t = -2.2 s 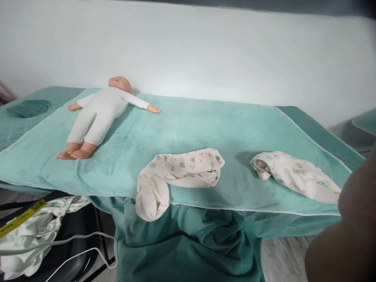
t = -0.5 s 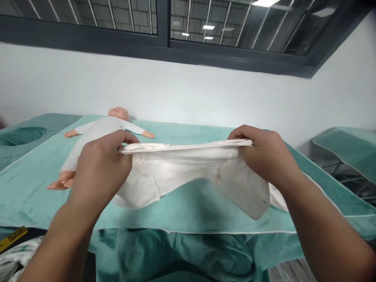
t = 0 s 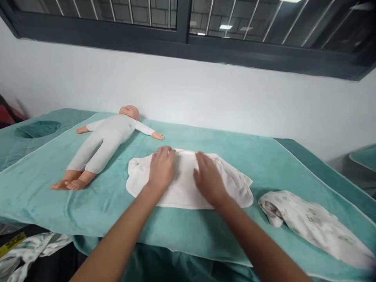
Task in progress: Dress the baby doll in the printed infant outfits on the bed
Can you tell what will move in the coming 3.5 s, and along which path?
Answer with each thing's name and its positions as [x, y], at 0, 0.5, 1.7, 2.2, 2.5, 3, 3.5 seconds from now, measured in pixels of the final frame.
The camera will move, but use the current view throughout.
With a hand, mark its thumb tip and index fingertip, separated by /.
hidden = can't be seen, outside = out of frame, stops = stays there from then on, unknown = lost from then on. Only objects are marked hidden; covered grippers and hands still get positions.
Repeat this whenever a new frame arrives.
white printed baby shirt: [187, 180] [186, 171] [186, 172] [187, 169] [187, 173] stops
left hand: [168, 159]/[173, 153] [175, 159]/[174, 146] [177, 159]/[176, 153] [167, 181]/[171, 173] [135, 159]/[130, 156] [131, 149]/[131, 140] [126, 155]/[129, 147]
right hand: [201, 165]/[199, 151] [200, 158]/[204, 146] [193, 162]/[190, 156] [182, 182]/[182, 167] [203, 171]/[198, 165] [239, 164]/[242, 169] [245, 156]/[247, 155]

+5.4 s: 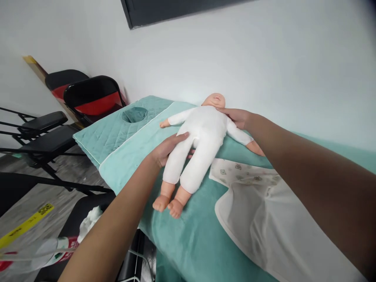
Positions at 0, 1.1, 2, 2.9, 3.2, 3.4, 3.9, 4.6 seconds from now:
white printed baby shirt: [282, 223] [282, 223] [274, 238] [324, 264] [280, 251] [290, 250] outside outside
baby doll: [203, 133] outside hidden hidden outside outside outside outside
right hand: [217, 107]/[213, 113] outside [321, 216]/[293, 197] outside outside outside outside outside

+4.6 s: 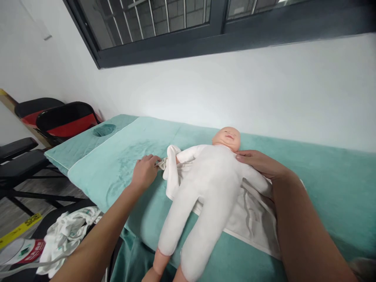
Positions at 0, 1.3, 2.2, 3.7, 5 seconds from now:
white printed baby shirt: [247, 211] [243, 212] [240, 208] [191, 179] [193, 183]
baby doll: [213, 176] [210, 180] hidden [203, 182] [204, 179]
left hand: [157, 164]/[160, 162] [201, 140]/[205, 139] [178, 173]/[182, 166] [162, 168]/[161, 161] [204, 151]/[196, 150]
right hand: [235, 156]/[229, 160] [228, 151]/[221, 156] unknown

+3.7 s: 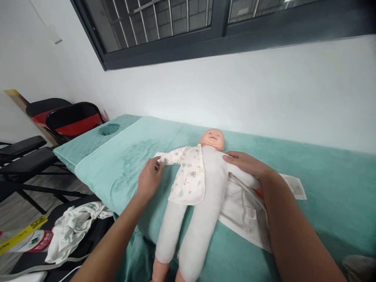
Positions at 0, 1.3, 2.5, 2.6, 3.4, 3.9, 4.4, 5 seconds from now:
white printed baby shirt: [191, 176] [193, 180] [200, 168] [200, 168] [236, 199] [237, 199] [233, 200] [244, 190]
baby doll: [203, 180] [204, 177] [205, 176] [205, 176] [202, 178] [197, 176] [192, 171] [189, 169]
left hand: [163, 166]/[163, 160] [204, 150]/[197, 149] [174, 185]/[182, 180] [174, 185]/[182, 181] [223, 174]/[225, 174] [235, 158]/[242, 154] [226, 156]/[234, 151] [222, 158]/[228, 154]
right hand: [225, 157]/[222, 157] [223, 155]/[221, 155] [224, 153]/[223, 157] [223, 152]/[223, 157] [248, 162]/[248, 162] [247, 168]/[250, 176] [244, 180]/[249, 179] [270, 151]/[270, 158]

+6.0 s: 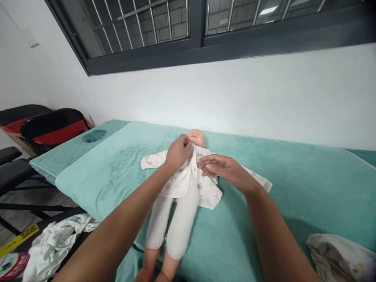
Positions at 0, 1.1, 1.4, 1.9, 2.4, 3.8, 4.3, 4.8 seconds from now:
white printed baby shirt: [197, 176] [176, 176] [171, 178] [181, 172] [189, 157] [195, 151] stops
baby doll: [183, 179] [183, 179] [183, 179] [184, 176] [194, 165] stops
white printed baby pants: [342, 259] [342, 259] [342, 259] [342, 259] [342, 259] [193, 181] [173, 181] [171, 191]
left hand: [190, 144]/[191, 143] [181, 175]/[180, 167] [170, 170]/[173, 168] [168, 170]/[172, 162] [179, 154]/[179, 151] [174, 180]/[173, 166] [158, 151]/[162, 151] [181, 152]/[180, 155]
right hand: [207, 165]/[199, 163] [199, 184]/[200, 179] [182, 156]/[183, 149] [211, 179]/[213, 188] [209, 159]/[209, 155] [190, 165]/[186, 158] [185, 164]/[184, 172] [195, 169]/[189, 164]

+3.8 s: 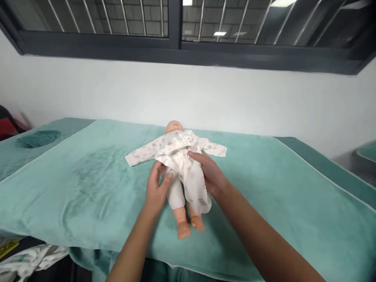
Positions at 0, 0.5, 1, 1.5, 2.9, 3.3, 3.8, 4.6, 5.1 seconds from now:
white printed baby pants: [187, 168] [168, 170] [170, 179] [193, 168] [191, 191] [188, 180] [184, 177] [186, 196] [192, 203]
left hand: [170, 170]/[167, 157] [150, 143]/[153, 144] [175, 143]/[172, 146] [201, 164]/[202, 161] [210, 168]/[200, 165] [192, 140]/[193, 140] [187, 152]/[187, 146] [178, 153]/[178, 151] [191, 197]/[191, 182]
right hand: [189, 152]/[181, 147] [179, 154]/[177, 162] [188, 158]/[182, 153] [202, 152]/[205, 154] [206, 149]/[200, 142] [201, 184]/[186, 178] [197, 163]/[181, 161] [206, 185]/[181, 183] [207, 175]/[185, 171]

